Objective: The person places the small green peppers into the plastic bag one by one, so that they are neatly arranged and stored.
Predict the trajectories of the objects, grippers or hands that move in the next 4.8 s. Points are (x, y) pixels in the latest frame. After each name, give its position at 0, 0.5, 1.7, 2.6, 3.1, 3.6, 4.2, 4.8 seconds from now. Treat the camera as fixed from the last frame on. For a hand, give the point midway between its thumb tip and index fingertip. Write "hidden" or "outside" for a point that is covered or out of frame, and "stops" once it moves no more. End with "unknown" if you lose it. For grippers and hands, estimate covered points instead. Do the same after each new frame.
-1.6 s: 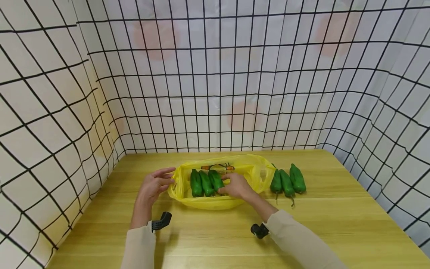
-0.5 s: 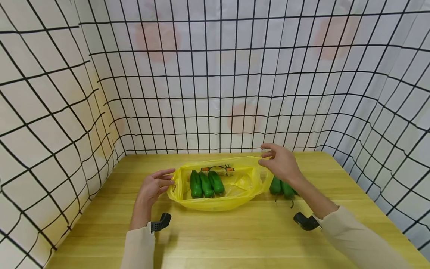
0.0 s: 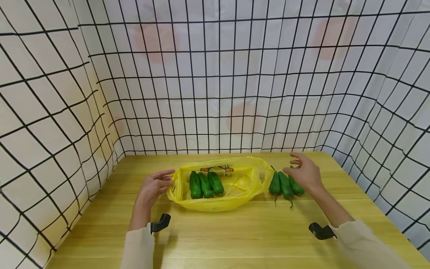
plump green pepper: (296, 186) (296, 186) (295, 180) (296, 168) (278, 152) (248, 167) (237, 182) (231, 183)
right hand: (289, 160) (298, 169) (299, 177) (300, 166) (282, 151) (252, 165) (238, 180) (234, 180)

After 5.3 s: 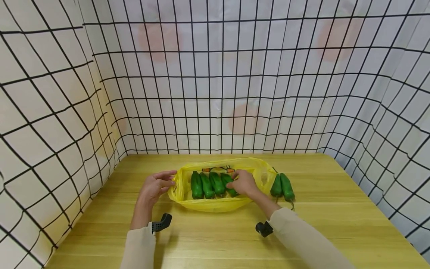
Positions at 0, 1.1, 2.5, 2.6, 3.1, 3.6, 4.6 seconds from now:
right hand: (231, 181) (232, 184) (269, 154) (275, 155) (288, 166) (291, 175) (290, 181)

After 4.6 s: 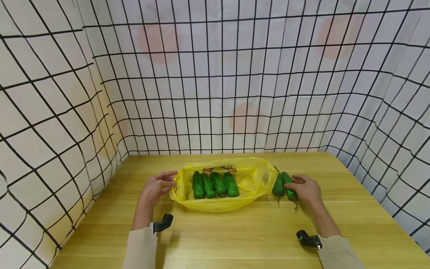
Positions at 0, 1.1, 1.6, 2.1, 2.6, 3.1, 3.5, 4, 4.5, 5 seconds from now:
slender long-stemmed green pepper: (290, 186) (285, 165) (258, 171) (246, 179) (242, 181) stops
right hand: (291, 180) (288, 160) (260, 168) (247, 175) (242, 176) (241, 175) (241, 175) (243, 172) (245, 171) (244, 178)

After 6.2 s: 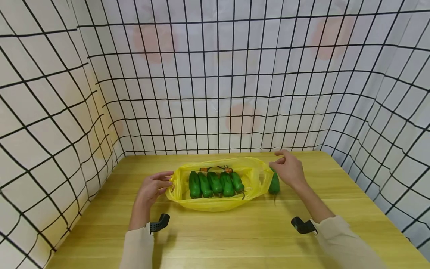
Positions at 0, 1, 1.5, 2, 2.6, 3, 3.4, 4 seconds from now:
short green pepper: (274, 185) (274, 184) (278, 179) (282, 157) (244, 161) (227, 178) (226, 181) (223, 179)
right hand: (275, 158) (279, 175) (281, 175) (285, 153) (247, 159) (229, 178) (229, 179) (226, 174)

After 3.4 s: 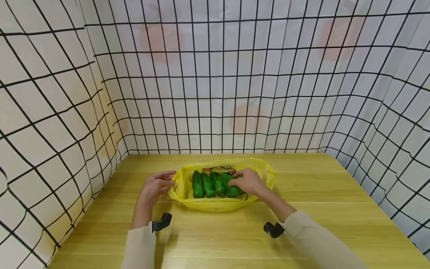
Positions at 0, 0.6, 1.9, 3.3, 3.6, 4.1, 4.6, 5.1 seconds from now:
left hand: (178, 176) (179, 177) (177, 176) (178, 176) (178, 176) (177, 173) (174, 169) (167, 169)
right hand: (233, 180) (229, 174) (236, 169) (244, 175) (244, 175) (250, 169) (275, 162) (302, 169)

